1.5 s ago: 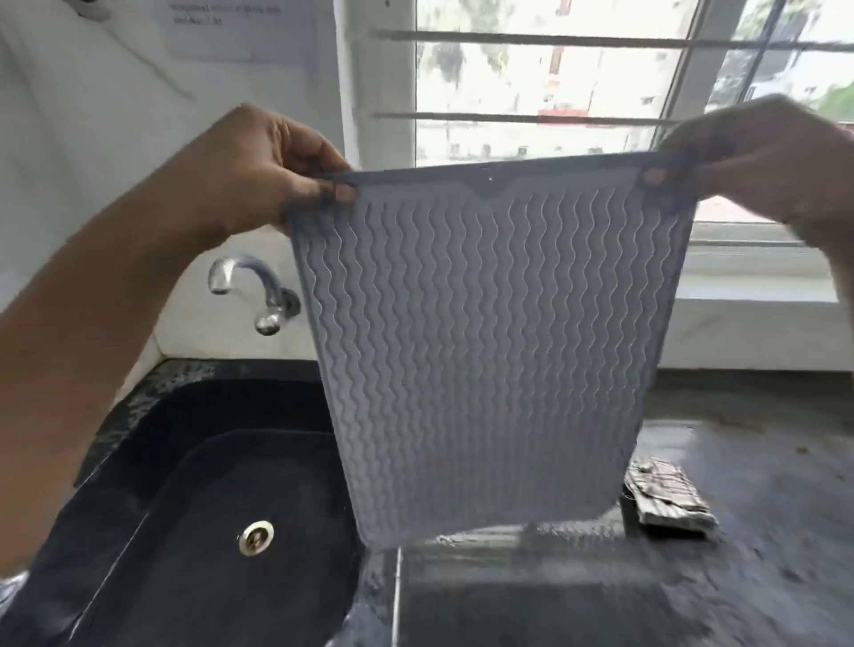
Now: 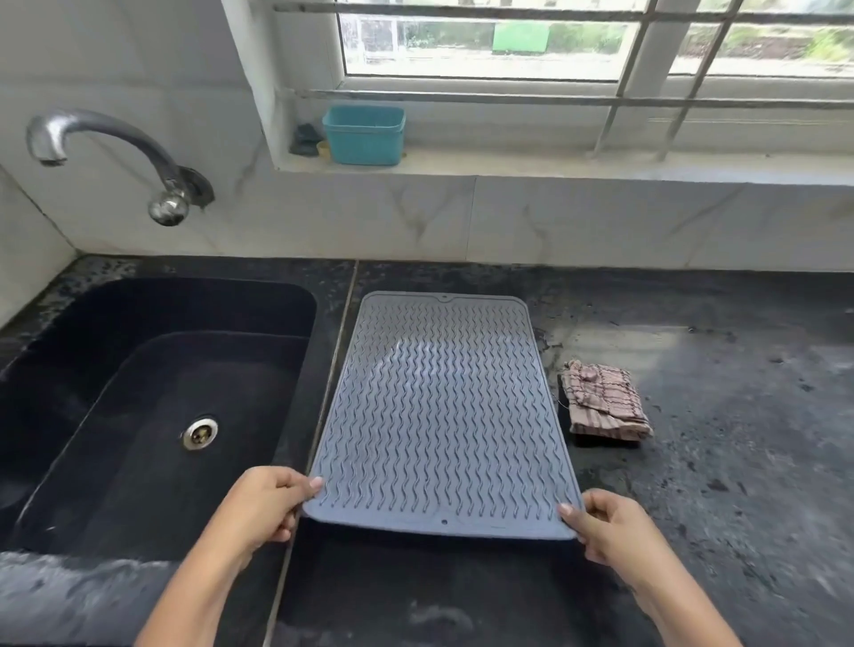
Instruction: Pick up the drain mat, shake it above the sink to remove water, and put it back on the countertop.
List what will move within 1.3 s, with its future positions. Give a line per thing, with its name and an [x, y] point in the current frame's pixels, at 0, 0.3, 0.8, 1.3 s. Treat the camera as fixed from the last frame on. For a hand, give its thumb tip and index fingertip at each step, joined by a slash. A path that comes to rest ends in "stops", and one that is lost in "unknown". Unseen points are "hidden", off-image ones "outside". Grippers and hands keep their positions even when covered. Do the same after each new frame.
gray ribbed silicone drain mat: [443, 403] [447, 443] stops
left hand: [320, 484]/[315, 504] [321, 547]/[313, 570] [426, 374]/[401, 329] [434, 429]/[404, 381]
right hand: [559, 509]/[571, 528] [565, 575]/[593, 604] [467, 372]/[490, 334] [465, 437]/[485, 392]

